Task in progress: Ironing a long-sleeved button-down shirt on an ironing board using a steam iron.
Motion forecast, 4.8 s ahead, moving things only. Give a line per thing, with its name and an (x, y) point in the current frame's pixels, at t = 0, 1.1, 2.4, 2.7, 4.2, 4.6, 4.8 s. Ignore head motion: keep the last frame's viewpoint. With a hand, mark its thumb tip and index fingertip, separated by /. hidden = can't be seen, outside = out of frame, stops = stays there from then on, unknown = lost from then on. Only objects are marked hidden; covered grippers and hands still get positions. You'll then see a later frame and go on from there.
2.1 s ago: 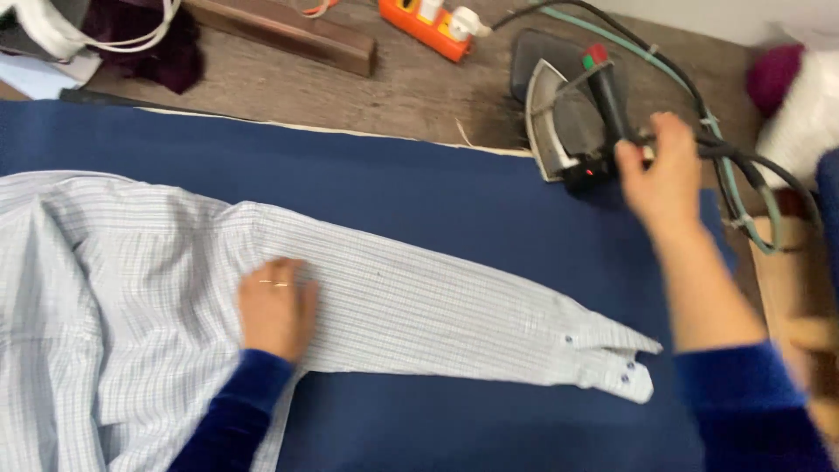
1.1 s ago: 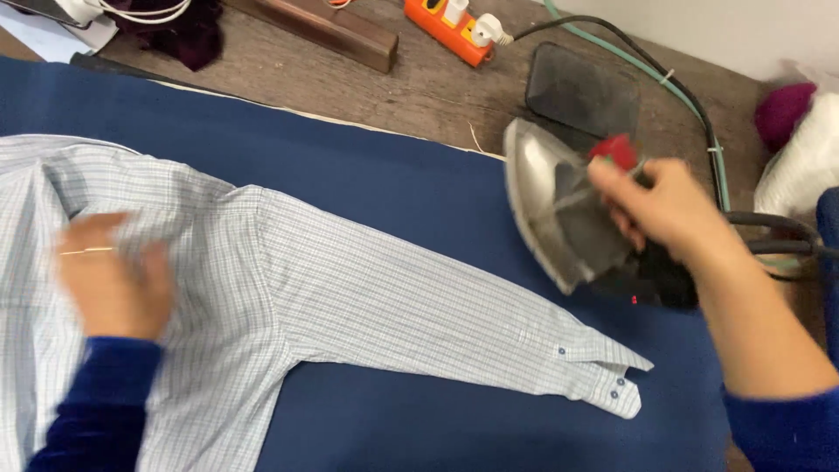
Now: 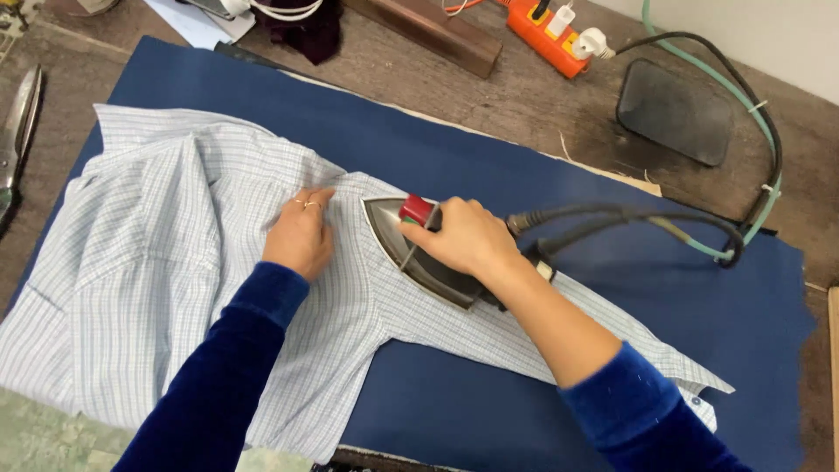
light blue checked shirt: (243, 275) (243, 275) (243, 275) (252, 275) (164, 173) (322, 205) (324, 214)
steam iron with black handle: (439, 256) (582, 345) (712, 188) stops
left hand: (322, 231)/(329, 194) (376, 218)/(376, 210) (402, 223)/(389, 223) (396, 204)/(384, 207) (176, 139)/(180, 114) (310, 302)/(313, 295) (304, 321)/(308, 313)
right hand: (404, 229)/(443, 247) (560, 350)/(594, 358) (678, 264)/(682, 259) (664, 364)/(670, 352) outside (745, 386)/(751, 371) (726, 420)/(719, 400)

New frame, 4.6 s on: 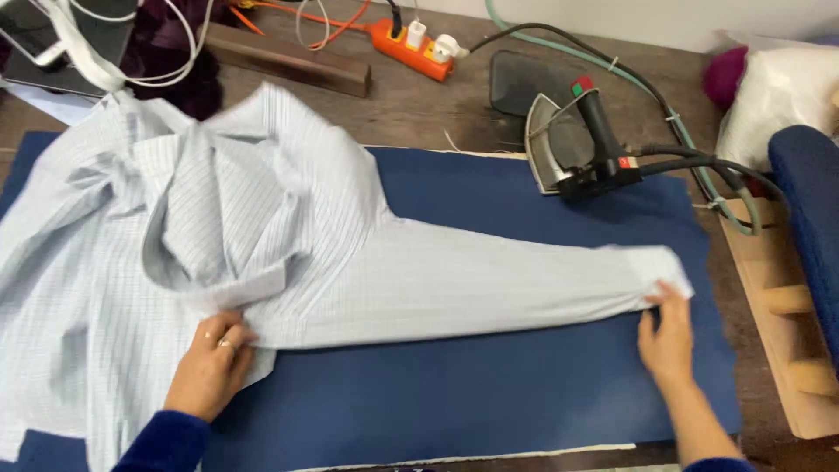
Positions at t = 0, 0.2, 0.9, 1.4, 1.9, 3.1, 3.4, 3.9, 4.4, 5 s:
light blue checked shirt: (243, 249) (249, 258) (237, 277) stops
steam iron with black handle: (579, 144) (579, 144) (579, 144) (579, 144) (579, 144) (565, 289) (514, 313) (403, 317) (560, 316) (572, 154)
left hand: (240, 341)/(241, 333) (240, 361)/(243, 352) (413, 306)/(398, 267) (414, 333)/(408, 285) (524, 344)/(524, 294) (285, 365)/(287, 337) (267, 376)/(271, 351) (256, 378)/(263, 356) (256, 376)/(261, 355) (264, 383)/(264, 359)
right hand: (656, 311)/(656, 295) (654, 346)/(644, 331) (542, 310)/(549, 277) (547, 366)/(546, 329) (578, 353)/(584, 357) (548, 256)/(579, 280) (482, 301)/(515, 314) (374, 347)/(425, 324) (541, 311)/(590, 301) (562, 113)/(590, 135)

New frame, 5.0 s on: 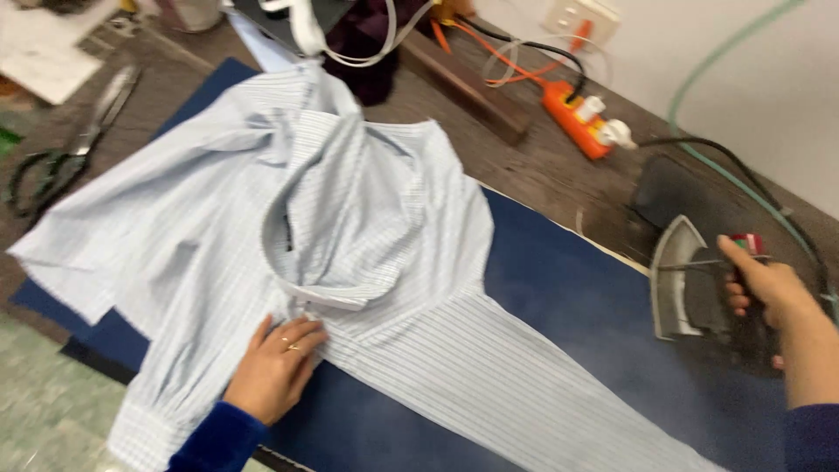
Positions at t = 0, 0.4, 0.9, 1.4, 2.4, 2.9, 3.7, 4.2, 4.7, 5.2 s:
left hand: (314, 355)/(324, 333) (356, 226)/(359, 213) (349, 216)/(342, 211) (392, 185)/(396, 185) (465, 238)/(465, 238) (615, 368)/(612, 361) outside (548, 200)/(544, 211) (501, 226)/(493, 231) (395, 258)/(388, 247)
right hand: (713, 241)/(734, 277) (602, 243)/(616, 229) (288, 288)/(313, 294) (270, 374)/(277, 404) (315, 360)/(302, 368) (424, 348)/(399, 338) (371, 371)/(366, 375) (405, 357)/(416, 351) (380, 348)/(384, 363) (640, 468)/(660, 459)

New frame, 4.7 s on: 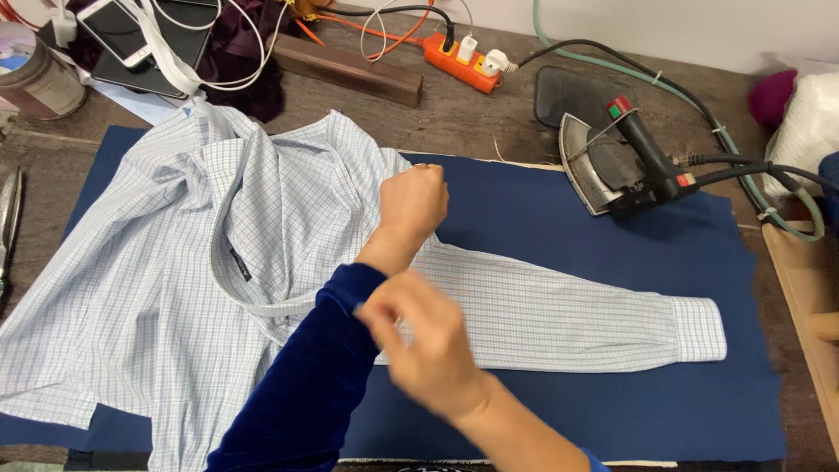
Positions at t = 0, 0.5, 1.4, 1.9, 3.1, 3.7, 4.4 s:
light blue checked shirt: (249, 269) (249, 269) (284, 286) (266, 329) (327, 320) stops
left hand: (437, 180)/(432, 187) (353, 244)/(344, 239) unknown
right hand: (362, 310)/(371, 322) (631, 331)/(643, 317) (688, 316)/(673, 312) (761, 341)/(741, 342) (540, 326)/(533, 306) (540, 341)/(552, 303) (621, 122)/(623, 140)

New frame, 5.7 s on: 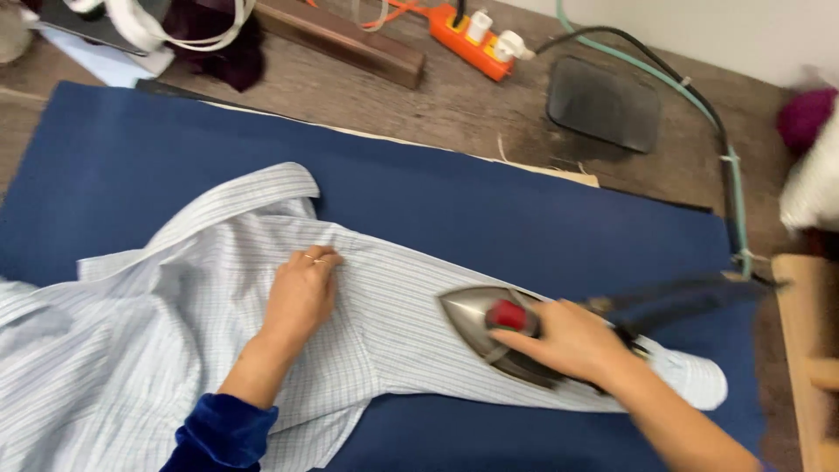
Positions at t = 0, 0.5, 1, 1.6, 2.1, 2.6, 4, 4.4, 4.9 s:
light blue checked shirt: (269, 334) (272, 354) (223, 451) outside hidden outside outside outside outside
steam iron with black handle: (524, 336) (652, 292) (600, 220) (599, 231) stops
left hand: (325, 277)/(338, 264) (231, 226)/(225, 215) (256, 354)/(261, 324) outside unknown
right hand: (490, 333)/(527, 345) (629, 249)/(680, 296) (571, 182)/(603, 194) outside unknown

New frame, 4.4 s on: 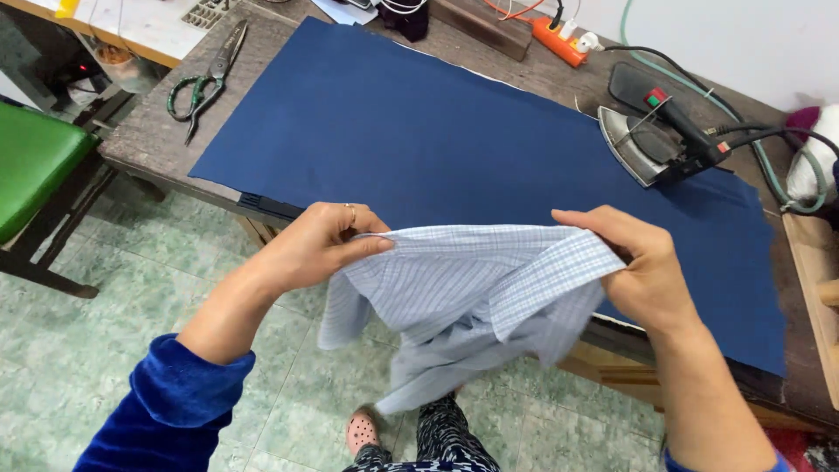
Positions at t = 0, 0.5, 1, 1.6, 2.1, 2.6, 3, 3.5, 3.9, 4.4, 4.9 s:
light blue checked shirt: (452, 295) (430, 318) (483, 183) (496, 208) (492, 208) (490, 216) (490, 208) (495, 216) (492, 212) (488, 209) (486, 217)
left hand: (386, 243)/(387, 251) (329, 278)/(333, 285) (518, 51)/(504, 38) (526, 153)/(505, 151) (500, 146)/(494, 140) (495, 272)/(495, 244) (443, 260)/(447, 247) (415, 205)/(401, 216) (418, 179)/(408, 186) (429, 182)/(424, 176) (490, 277)/(498, 259)
right hand: (586, 250)/(554, 216) (524, 329)/(495, 313) (647, 215)/(631, 196) (606, 224)/(600, 207) (603, 221)/(594, 214) (598, 221)/(588, 216) (597, 217)/(590, 216) (603, 219)/(589, 212) (599, 203)/(588, 194) (538, 156)/(537, 152) (607, 222)/(588, 216)

